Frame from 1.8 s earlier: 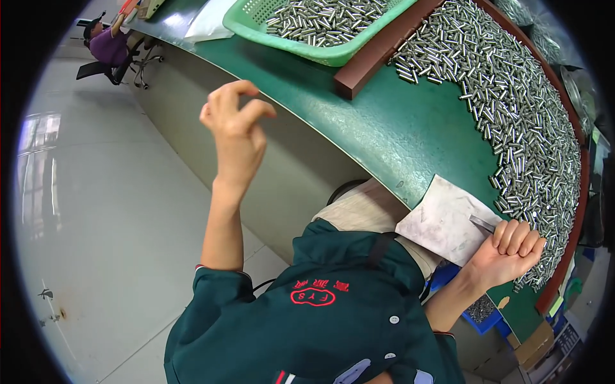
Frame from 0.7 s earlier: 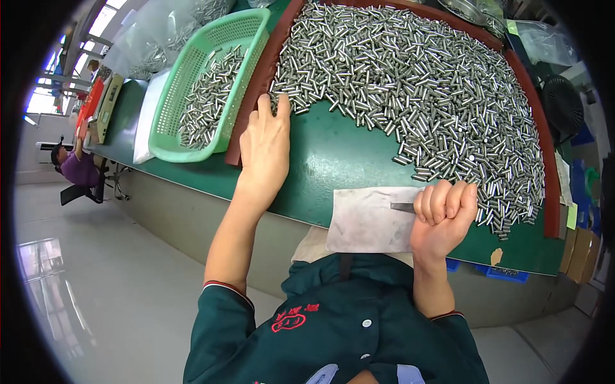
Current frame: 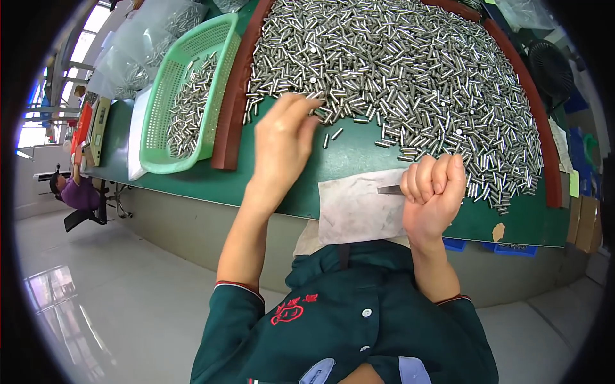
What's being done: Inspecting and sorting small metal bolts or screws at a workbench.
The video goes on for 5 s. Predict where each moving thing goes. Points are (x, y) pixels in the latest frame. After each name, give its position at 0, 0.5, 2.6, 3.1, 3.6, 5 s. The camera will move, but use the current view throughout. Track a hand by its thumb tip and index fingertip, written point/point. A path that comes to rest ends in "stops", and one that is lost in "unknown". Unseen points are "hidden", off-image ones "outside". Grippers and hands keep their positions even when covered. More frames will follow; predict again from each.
handful of small steel pins: hidden (272, 139) (301, 128) (315, 128) (319, 134) hidden
left hand: (305, 120)/(309, 110) (263, 144)/(266, 135) (297, 128)/(310, 121) (311, 134)/(315, 124) (316, 142)/(320, 133) unknown

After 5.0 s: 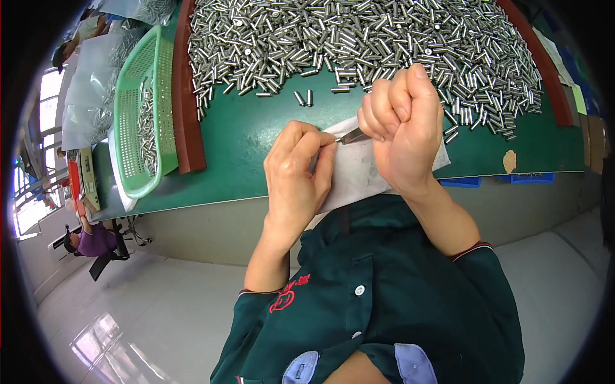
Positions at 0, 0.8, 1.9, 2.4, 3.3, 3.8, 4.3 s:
flat metal scraper blade: (355, 136) (336, 139) (343, 136) (343, 138) (348, 135) (343, 137) (338, 138)
handful of small steel pins: hidden (330, 138) (259, 92) (239, 96) (321, 145) stops
right hand: (415, 67)/(405, 117) (368, 102)/(364, 146) (400, 83)/(390, 128) (403, 83)/(396, 129) (419, 73)/(406, 122) unknown

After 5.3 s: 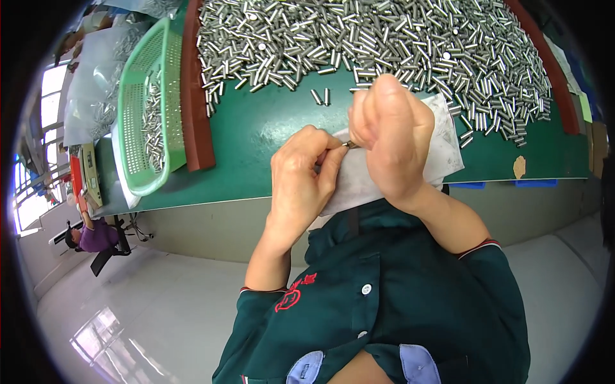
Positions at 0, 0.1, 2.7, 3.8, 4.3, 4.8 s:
handful of small steel pins: (344, 145) (328, 138) (314, 96) (289, 79) (298, 80) (296, 83)
left hand: (335, 150)/(331, 151) (323, 141)/(319, 137) (321, 99)/(301, 100) (288, 80)/(300, 76) (301, 88)/(301, 80) (301, 90)/(302, 82)

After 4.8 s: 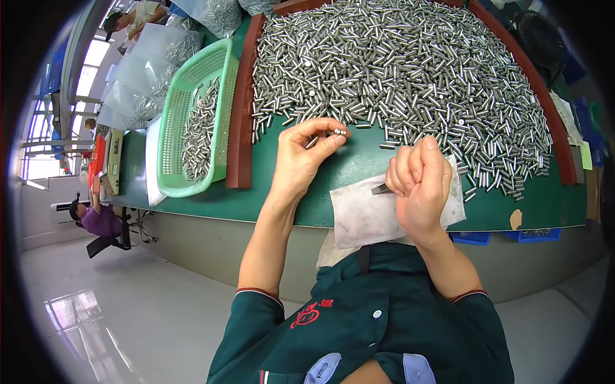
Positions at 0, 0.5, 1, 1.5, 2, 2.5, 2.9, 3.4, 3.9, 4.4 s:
flat metal scraper blade: (381, 189) (383, 189) (384, 190) (384, 187) (386, 188) (388, 189) (389, 190) (394, 193) stops
handful of small steel pins: (338, 132) (340, 132) (339, 130) (363, 192) stops
left hand: (341, 140)/(343, 133) (342, 139)/(343, 132) (341, 138)/(344, 131) (360, 197)/(361, 192) stops

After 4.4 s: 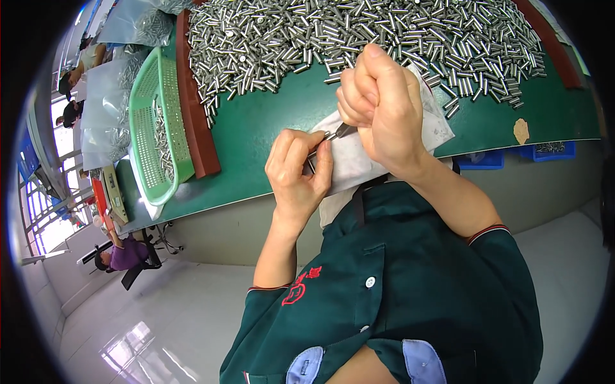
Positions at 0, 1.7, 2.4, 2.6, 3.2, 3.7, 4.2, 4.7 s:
handful of small steel pins: (326, 138) (325, 137) (249, 131) hidden hidden hidden hidden (239, 80)
left hand: (321, 144)/(318, 141) (325, 139)/(319, 135) (232, 129)/(244, 125) (256, 129)/(271, 161) (257, 138)/(268, 142) (266, 85)/(260, 106) (272, 95)/(263, 103) (232, 75)/(242, 79)

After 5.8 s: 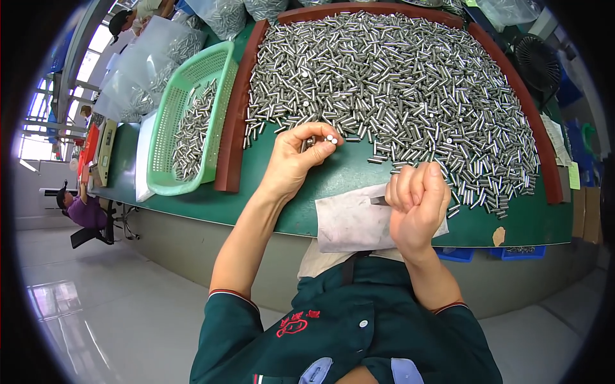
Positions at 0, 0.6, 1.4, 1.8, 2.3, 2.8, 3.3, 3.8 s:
flat metal scraper blade: hidden (378, 200) (378, 199) (378, 199) (376, 199) (416, 227) (517, 293) (524, 281)
handful of small steel pins: (330, 139) (319, 132) (312, 134) hidden hidden hidden hidden hidden
left hand: (332, 145)/(334, 140) (314, 127)/(327, 130) (303, 129)/(321, 128) (243, 119)/(252, 115) (223, 150)/(201, 133) (278, 189)/(270, 175) (275, 186)/(269, 173) (267, 184)/(263, 172)

